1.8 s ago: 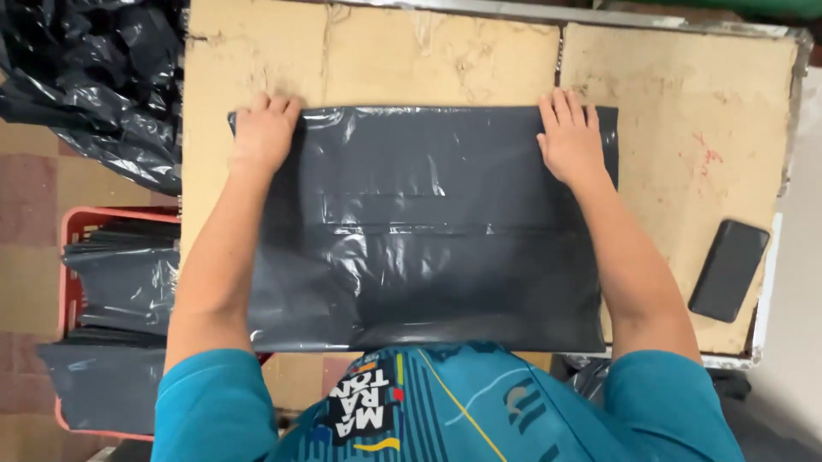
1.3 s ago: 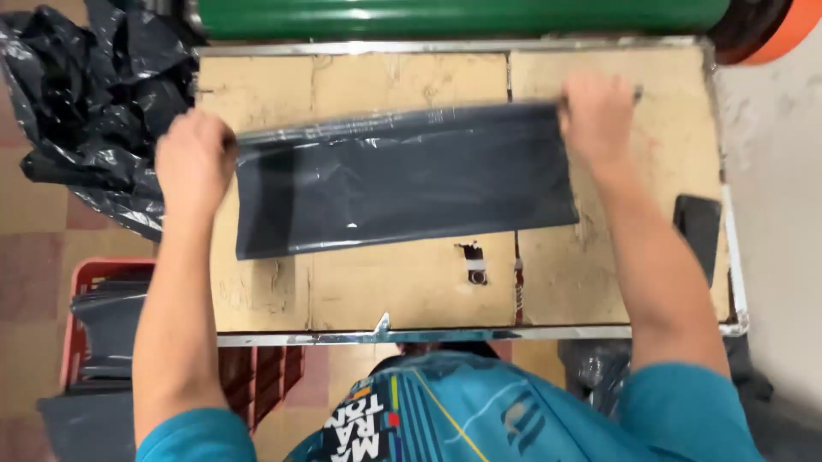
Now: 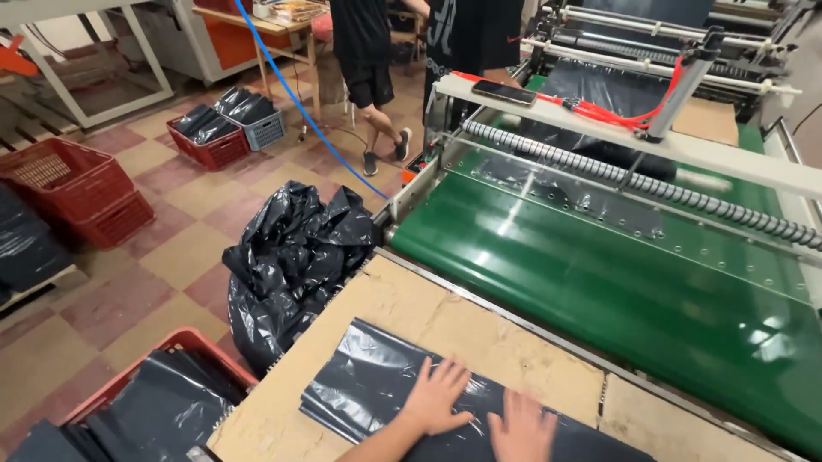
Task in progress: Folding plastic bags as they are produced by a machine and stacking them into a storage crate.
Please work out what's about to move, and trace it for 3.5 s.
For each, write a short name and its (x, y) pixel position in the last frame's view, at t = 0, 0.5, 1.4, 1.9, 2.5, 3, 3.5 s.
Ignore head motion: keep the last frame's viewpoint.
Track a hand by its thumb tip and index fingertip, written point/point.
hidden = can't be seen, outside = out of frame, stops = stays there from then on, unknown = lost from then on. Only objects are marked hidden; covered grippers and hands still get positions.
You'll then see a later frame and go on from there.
black plastic bag bundle: (475, 413) (455, 420) outside outside outside (169, 366) (120, 415)
left hand: (472, 418)/(469, 372) (356, 449)/(369, 420) (448, 458)/outside outside/(442, 461) outside/(546, 446) (57, 413)/(39, 407) (63, 423)/(51, 425)
right hand: (494, 416)/(512, 385) outside/(476, 461) outside outside outside (278, 435)/(297, 407) (202, 426)/(212, 410)

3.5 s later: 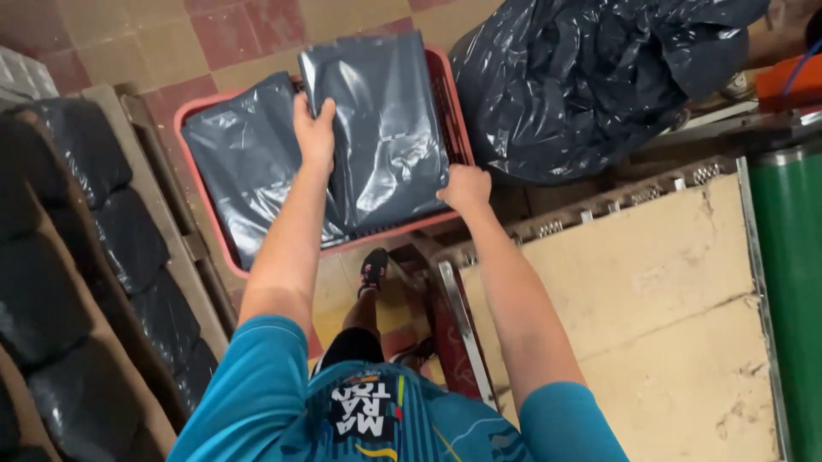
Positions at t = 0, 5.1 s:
black plastic bag bundle: (379, 128) (390, 143)
left hand: (330, 99)/(320, 94) (582, 388)/(573, 370)

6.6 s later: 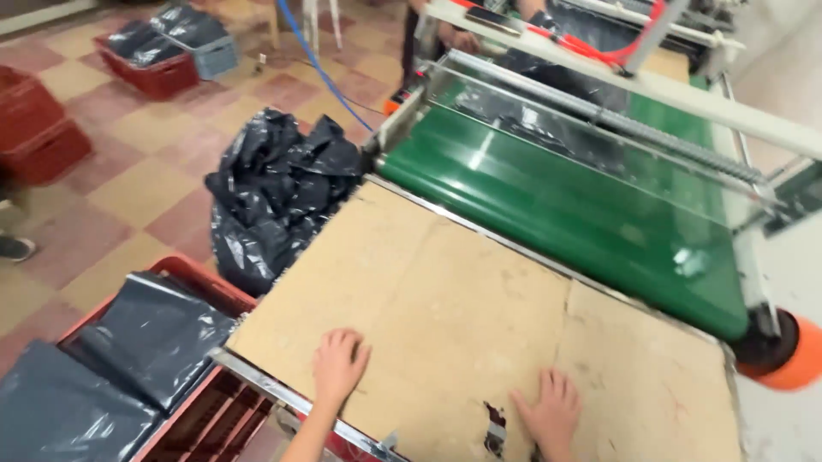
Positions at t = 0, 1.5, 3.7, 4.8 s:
black plastic bag bundle: hidden hidden (423, 441) (468, 308)
left hand: (367, 345)/(360, 340) (396, 324)/(388, 325) (274, 362)/(259, 354) (312, 334)/(304, 342)
right hand: (512, 390)/(544, 366) (514, 385)/(547, 361) outside/(620, 438) (595, 452)/(596, 453)

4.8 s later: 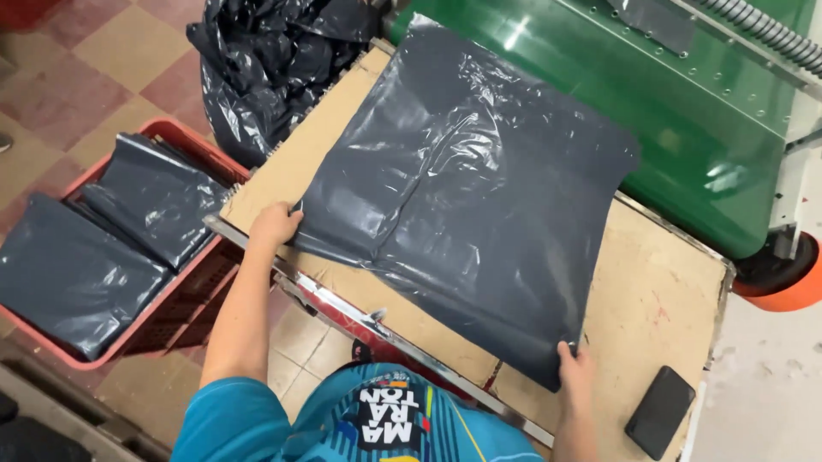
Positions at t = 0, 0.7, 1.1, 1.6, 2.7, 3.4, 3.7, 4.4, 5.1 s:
black plastic bag bundle: (462, 199) (459, 196) (464, 202) (458, 204) (456, 220) (452, 253) (443, 263) (451, 269) (469, 241)
left hand: (299, 208)/(293, 215) (288, 234)/(281, 230) (285, 236)/(276, 242) (281, 241)/(269, 248) (455, 188)/(450, 157) (410, 163)/(394, 153) (354, 142)/(344, 140) (381, 140)/(384, 125) (326, 217)/(332, 205)
right hand: (561, 342)/(562, 342) (556, 351)/(561, 354) (560, 367)/(565, 382) (550, 369)/(558, 385) (584, 184)/(613, 186) (597, 244)/(603, 237) (582, 272)/(578, 264) (565, 234)/(572, 223) (563, 333)/(566, 323)

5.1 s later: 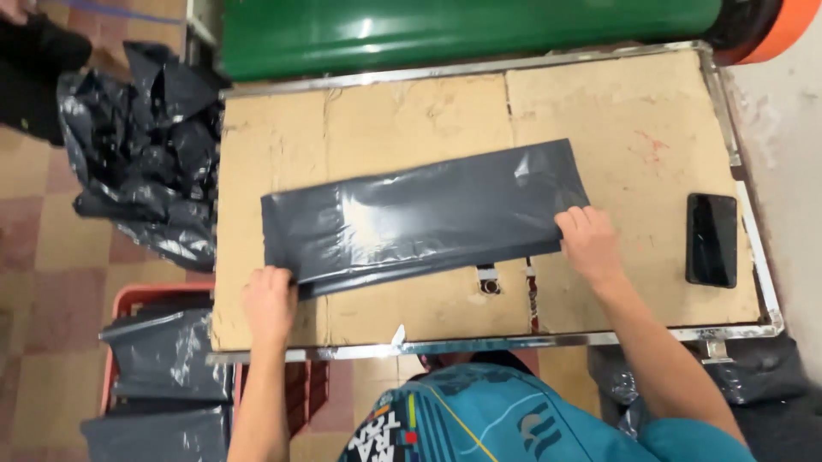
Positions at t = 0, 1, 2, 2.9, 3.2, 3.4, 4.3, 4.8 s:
black plastic bag bundle: (424, 216) (426, 228) (440, 278) (490, 239) (481, 242) (474, 260) outside outside
left hand: (293, 289)/(287, 277) (412, 219)/(404, 189) (426, 307)/(414, 304) (442, 214)/(420, 203) (471, 189)/(459, 174) (438, 244)/(433, 232) outside (100, 455)/outside
right hand: (566, 229)/(562, 221) (431, 211)/(435, 178) (417, 349)/(419, 338) (497, 303)/(503, 299) (516, 290)/(526, 277) (502, 286)/(509, 265) (154, 456)/(119, 442) outside

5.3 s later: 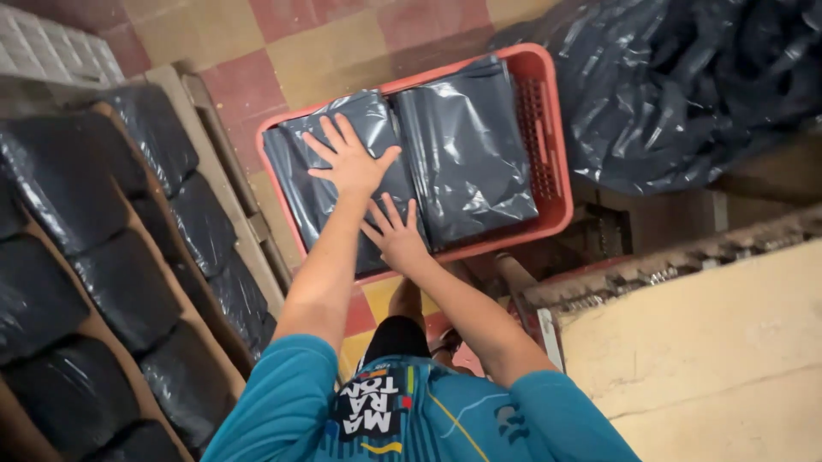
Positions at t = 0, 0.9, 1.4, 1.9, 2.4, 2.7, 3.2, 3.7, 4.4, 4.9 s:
left hand: (398, 151)/(339, 116) outside/(651, 443) outside (693, 417)/(700, 392) (698, 406)/(690, 391) (693, 397)/(685, 384) (691, 399)/(684, 387) (700, 413)/(687, 402) (717, 401)/(701, 390) (717, 404)/(700, 394)
right hand: (384, 257)/(361, 221) outside outside outside outside outside outside outside outside outside

